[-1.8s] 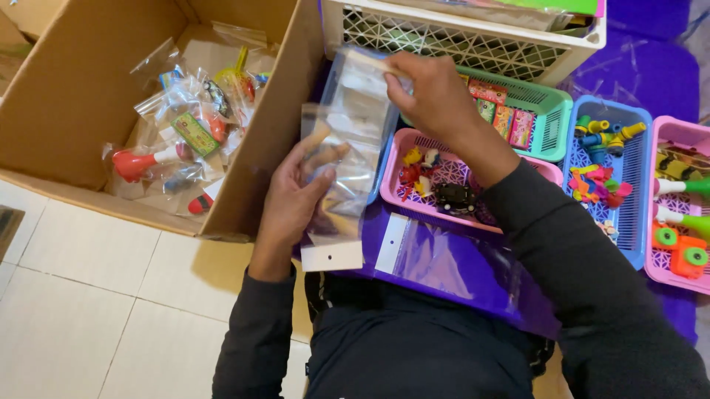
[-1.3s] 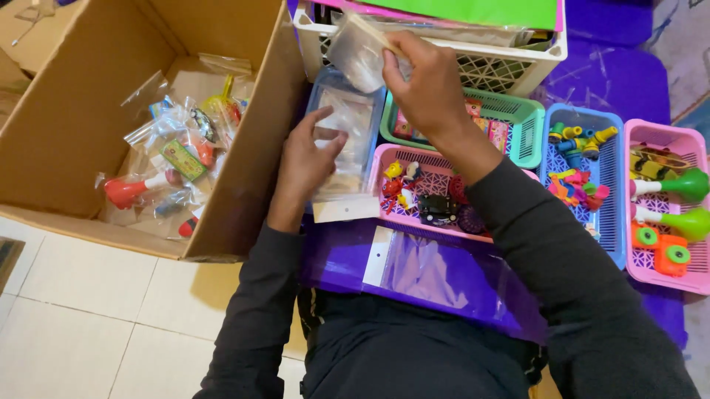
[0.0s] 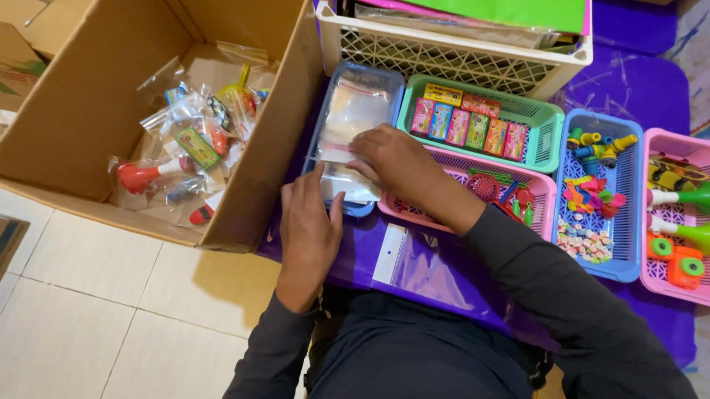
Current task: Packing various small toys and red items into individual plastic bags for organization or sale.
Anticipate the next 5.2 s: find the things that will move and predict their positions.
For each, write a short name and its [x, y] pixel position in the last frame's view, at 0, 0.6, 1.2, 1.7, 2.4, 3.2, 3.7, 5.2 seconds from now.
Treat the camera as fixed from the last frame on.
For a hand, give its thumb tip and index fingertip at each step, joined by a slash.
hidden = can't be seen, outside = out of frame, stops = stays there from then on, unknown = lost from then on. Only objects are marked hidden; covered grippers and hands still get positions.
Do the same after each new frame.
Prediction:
single clear bag with white header: [440, 272] [440, 272] [455, 274] [452, 273] [440, 267] [447, 267] stops
red toy strainer: [483, 187] [483, 187] [483, 187] [483, 187] [552, 286] [546, 290] stops
small red toy sea animal: hidden [514, 234] [514, 234] [514, 234] [514, 234] [515, 233] [520, 229] [543, 270]
left hand: [340, 192]/[320, 163] [429, 291]/[435, 271] [461, 275]/[469, 268] [451, 275]/[461, 260] [438, 270]/[449, 248] [464, 275]/[474, 261] [468, 277]/[482, 265] [469, 277]/[483, 267]
right hand: [348, 163]/[349, 152] [504, 277]/[495, 273] [530, 248]/[524, 240] [513, 221]/[514, 207] [587, 301]/[583, 286] [523, 237]/[522, 226] [530, 228]/[534, 225] [520, 228]/[522, 226]

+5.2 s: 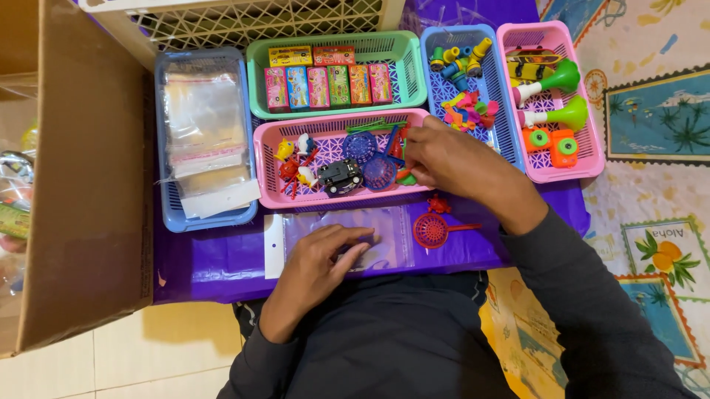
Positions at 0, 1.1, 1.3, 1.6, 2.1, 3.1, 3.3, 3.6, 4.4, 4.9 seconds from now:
small orange toy fish: [404, 173] [456, 219] [456, 219] [456, 219] [456, 219] [456, 219] [456, 219] [456, 219] hidden hidden
thin green toy fishing rod: [368, 127] [368, 127] [368, 127] [368, 127] [355, 134] [375, 116] [381, 122] [403, 159] [411, 228] [397, 220]
left hand: [366, 246]/[376, 230] [371, 241]/[379, 230] [356, 210]/[360, 200] [347, 166]/[349, 146] [351, 167]/[360, 154] [364, 144]/[363, 106] [381, 130]/[378, 111] [387, 144]/[386, 148] [393, 215]/[389, 209] [379, 203]/[376, 201]
right hand: [412, 171]/[413, 168] [436, 183]/[437, 179] [391, 143]/[394, 138] [376, 130]/[382, 127] [372, 131]/[374, 129] [392, 113]/[390, 111] [394, 118]/[391, 116] [410, 164]/[404, 146] [397, 218]/[398, 213] [416, 205]/[415, 205]

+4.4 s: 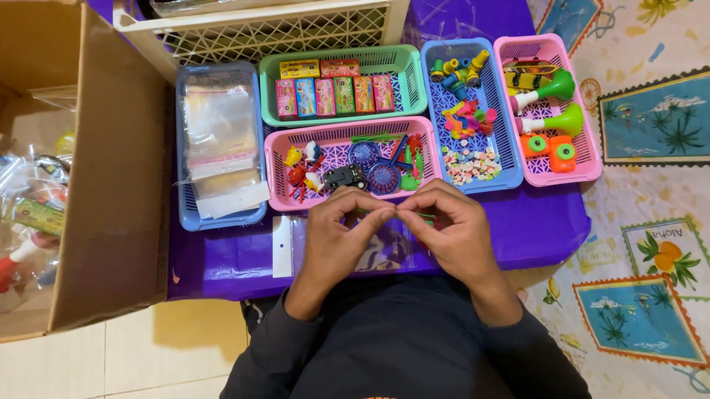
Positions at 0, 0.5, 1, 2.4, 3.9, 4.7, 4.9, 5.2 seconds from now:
thin green toy fishing rod: [408, 213] [397, 205] [396, 208] [409, 216] [392, 206] [395, 210] [395, 218] [394, 217]
left hand: [394, 209]/[391, 204] [381, 198]/[378, 195] [389, 210]/[387, 204] [389, 213]/[386, 211] [363, 212]/[353, 201] [377, 216]/[375, 210] [386, 219]/[386, 214] [380, 217]/[376, 213]
right hand: [398, 213]/[400, 208] [416, 200]/[415, 200] [409, 199]/[408, 204] [396, 219]/[398, 213] [423, 210]/[423, 212] [414, 216]/[415, 210] [404, 219]/[408, 217] [413, 210]/[417, 214]

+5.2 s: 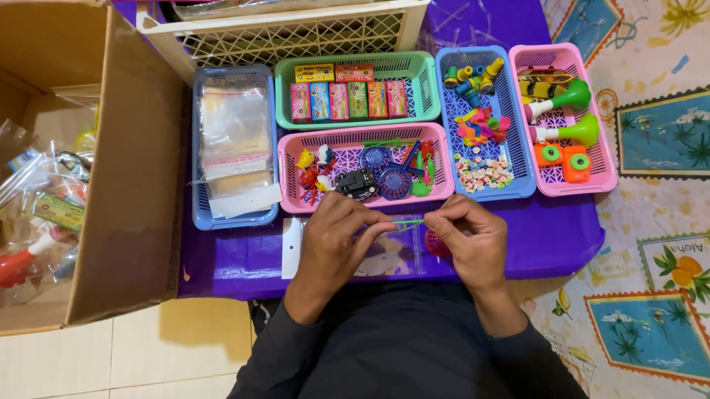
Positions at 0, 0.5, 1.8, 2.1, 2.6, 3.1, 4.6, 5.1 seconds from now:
small orange toy fish: hidden hidden [474, 225] [474, 225] [474, 225] [474, 225] [413, 257] [406, 254]
thin green toy fishing rod: [408, 223] [412, 224] [398, 215] [397, 229] [374, 232] [361, 241] [382, 229] [382, 229]
left hand: [393, 222]/[389, 218] [396, 224]/[401, 218] [396, 226]/[394, 221] [395, 226]/[393, 221] [356, 227]/[349, 222] [349, 248]/[337, 247] [410, 257]/[405, 253] [405, 253]/[400, 254]
right hand: [425, 215]/[429, 219] [427, 210]/[428, 213] [403, 228]/[403, 230] [403, 232]/[404, 236] [399, 239]/[398, 235] [386, 245]/[385, 245] [411, 259]/[411, 247] [410, 255]/[408, 245]

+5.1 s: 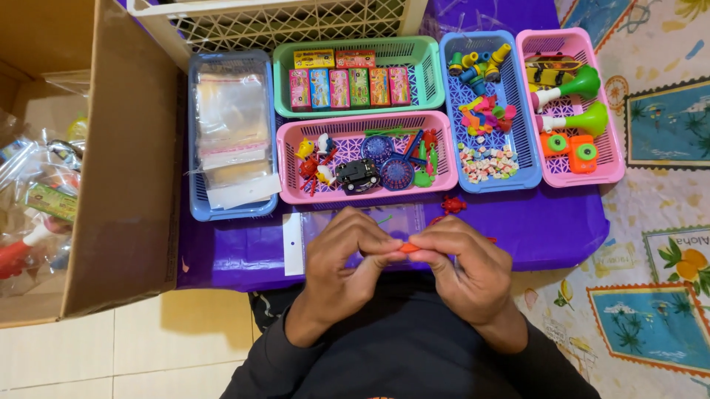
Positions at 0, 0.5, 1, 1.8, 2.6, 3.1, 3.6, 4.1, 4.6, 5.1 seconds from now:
small red toy sea animal: [453, 205] [453, 205] [453, 205] [453, 205] [461, 209] [425, 254] [418, 268] [415, 267] [415, 266] [415, 257]
small orange toy fish: [408, 247] [415, 245] [414, 253] [373, 236] [384, 235] hidden hidden hidden hidden hidden
left hand: [407, 247]/[402, 247] [411, 251]/[407, 239] [409, 251]/[407, 250] [364, 242]/[364, 238] [382, 240]/[381, 236] [414, 261]/[410, 252] [407, 277]/[405, 266] [407, 273]/[400, 265] [401, 269]/[402, 264] [411, 261]/[407, 244]
right hand: [412, 248]/[410, 238] [413, 248]/[415, 234] [417, 259]/[414, 244] [379, 238]/[377, 235] [463, 215]/[455, 200] [422, 262]/[422, 239] [406, 277]/[428, 261] [422, 275]/[431, 265] [421, 274]/[430, 261] [421, 265]/[423, 242]

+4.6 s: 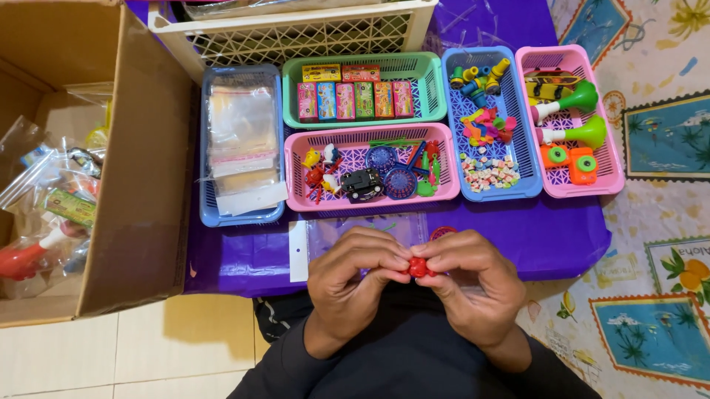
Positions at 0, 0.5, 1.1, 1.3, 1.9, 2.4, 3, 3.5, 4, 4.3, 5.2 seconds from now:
red toy strainer: [443, 234] hidden hidden hidden hidden hidden hidden hidden [446, 243] [446, 245] [378, 241]
small red toy sea animal: [418, 267] [419, 259] [417, 255] [424, 260] [425, 257] [408, 238] [408, 245] [412, 249] [371, 234] [366, 228] hidden
left hand: [405, 270]/[406, 267] [415, 265]/[411, 247] [410, 260]/[402, 235] [415, 269]/[415, 248] [425, 278]/[417, 246] [409, 248]/[410, 221] [411, 252]/[408, 230] [408, 252]/[407, 251] [372, 241]/[371, 224] [364, 236]/[368, 233] [372, 234]/[370, 216]
right hand: [425, 277]/[433, 264] [424, 269]/[426, 246] [424, 262]/[426, 243] [430, 269]/[430, 251] [438, 262]/[434, 238] [416, 253]/[418, 236] [425, 246]/[423, 236] [419, 255]/[419, 246] [455, 237]/[450, 232] [469, 250]/[465, 243] [402, 244]/[392, 235]

